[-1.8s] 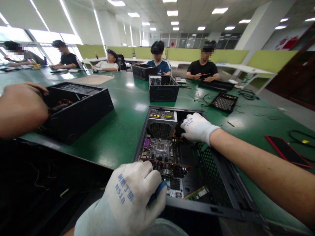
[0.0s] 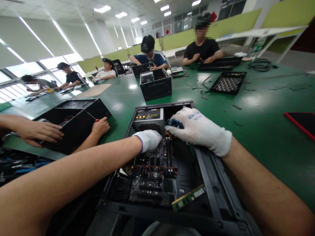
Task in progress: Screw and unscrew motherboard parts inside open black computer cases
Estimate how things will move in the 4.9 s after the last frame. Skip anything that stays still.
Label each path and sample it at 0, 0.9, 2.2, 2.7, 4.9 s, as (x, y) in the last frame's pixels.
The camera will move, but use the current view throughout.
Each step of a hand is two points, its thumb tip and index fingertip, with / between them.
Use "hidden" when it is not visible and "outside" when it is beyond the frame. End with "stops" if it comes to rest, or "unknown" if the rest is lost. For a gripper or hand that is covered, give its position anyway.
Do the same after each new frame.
black computer case with dark motherboard and loose RAM stick: (165, 167) (165, 167) (165, 167) (165, 167) (77, 143)
left hand: (155, 148)/(161, 141) (154, 148)/(159, 141) (155, 150)/(159, 141) (156, 149)/(160, 140) (129, 164)/(135, 161)
right hand: (167, 128)/(171, 123) (167, 128)/(172, 125) (167, 128)/(171, 125) (167, 128)/(171, 125) (113, 122)/(120, 112)

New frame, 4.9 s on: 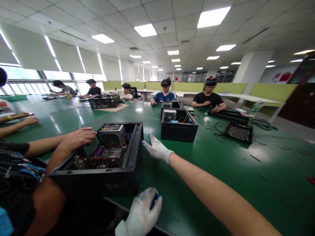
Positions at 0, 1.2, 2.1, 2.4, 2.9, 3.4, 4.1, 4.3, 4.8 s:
black computer case with dark motherboard and loose RAM stick: (101, 157) (97, 138) stops
black computer case with green motherboard and red card: (178, 125) (182, 141) (215, 208) (225, 220) (225, 219) (222, 218) stops
CPU cooler fan with turquoise blades: hidden (179, 134) (179, 134) (186, 182) (192, 178) (195, 177) (196, 176) (195, 176) (199, 181)
left hand: (156, 200)/(161, 198) (159, 195)/(158, 197) outside outside outside outside outside outside outside
right hand: (143, 144)/(148, 136) (181, 144)/(186, 144) outside (205, 208)/(204, 196) (210, 203)/(207, 201) (204, 204)/(202, 196) (201, 203)/(205, 201) (203, 201)/(207, 200) (204, 198)/(211, 199)

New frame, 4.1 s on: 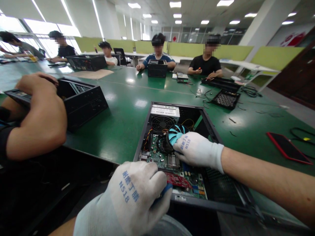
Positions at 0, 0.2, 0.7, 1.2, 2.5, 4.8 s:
black computer case with green motherboard and red card: (183, 157) (183, 157) (184, 158) (183, 157) (185, 158) (178, 162)
CPU cooler fan with turquoise blades: (177, 135) (176, 135) (179, 139) (183, 138) (183, 139) (187, 136)
right hand: (176, 153)/(180, 152) (177, 152)/(181, 151) (179, 149)/(185, 150) (180, 147)/(187, 149) (182, 150)/(179, 130) (186, 142)/(184, 125)

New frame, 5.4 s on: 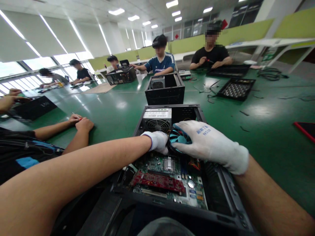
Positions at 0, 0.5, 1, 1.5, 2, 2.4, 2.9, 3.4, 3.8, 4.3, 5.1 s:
black computer case with green motherboard and red card: (172, 165) (172, 165) (167, 162) (149, 152) (104, 137) (84, 119) stops
CPU cooler fan with turquoise blades: (180, 138) (181, 139) (77, 110) (77, 110) (77, 110) (77, 110) (77, 110) (77, 110) hidden hidden hidden
black computer case with dark motherboard and purple port: (165, 90) (165, 90) (165, 90) (165, 90) (165, 90) (163, 91) (164, 95) (168, 117) (168, 134) (169, 145) (173, 147)
black CPU cooler fan with blue-green hub sticker: hidden hidden hidden hidden hidden hidden hidden (150, 113) (150, 113) (150, 113) (159, 138)
right hand: (175, 144)/(175, 128) (174, 144)/(175, 128) (204, 136)/(209, 119) (175, 129)/(171, 117) (123, 120)/(125, 116) (153, 101)/(157, 91) (159, 99)/(161, 94) (157, 127)/(164, 124) (162, 166)/(167, 160) (166, 191)/(171, 188) (157, 149)/(168, 140)

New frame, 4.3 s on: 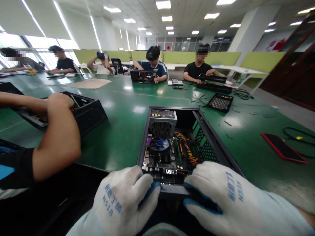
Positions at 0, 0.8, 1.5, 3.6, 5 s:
black computer case with dark motherboard and purple port: (181, 149) (186, 152) (186, 152) (179, 159) (179, 159)
black CPU cooler fan with blue-green hub sticker: (159, 144) (165, 143) hidden (193, 131) (191, 131)
left hand: (155, 183)/(151, 187) (153, 182)/(148, 188) (154, 182)/(148, 188) (164, 145)/(167, 140) (165, 151)/(170, 144)
right hand: (190, 196)/(191, 192) (163, 153)/(171, 144) unknown

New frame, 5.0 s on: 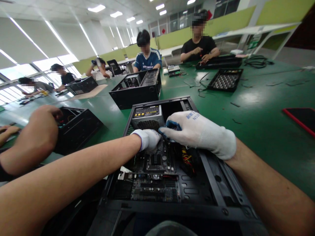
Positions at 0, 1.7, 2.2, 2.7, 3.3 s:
black computer case with dark motherboard and purple port: (167, 159) hidden (66, 130) stops
black CPU cooler fan with blue-green hub sticker: (173, 128) (106, 129) (106, 129) hidden hidden
black computer case with blue motherboard: (137, 88) (137, 88) (137, 88) (136, 91) (140, 99)
left hand: (156, 151)/(163, 142) (69, 130)/(86, 128) (125, 158)/(126, 159) stops

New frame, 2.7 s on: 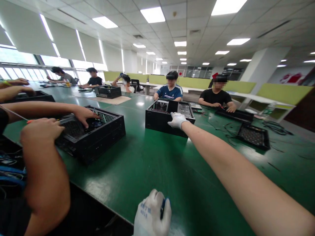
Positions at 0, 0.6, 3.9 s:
black computer case with blue motherboard: (169, 117) (176, 127) outside
left hand: (165, 199)/(163, 202) (164, 198)/(163, 201) outside
right hand: (170, 121)/(171, 116) (176, 130)/(180, 125) (212, 171)/(216, 159)

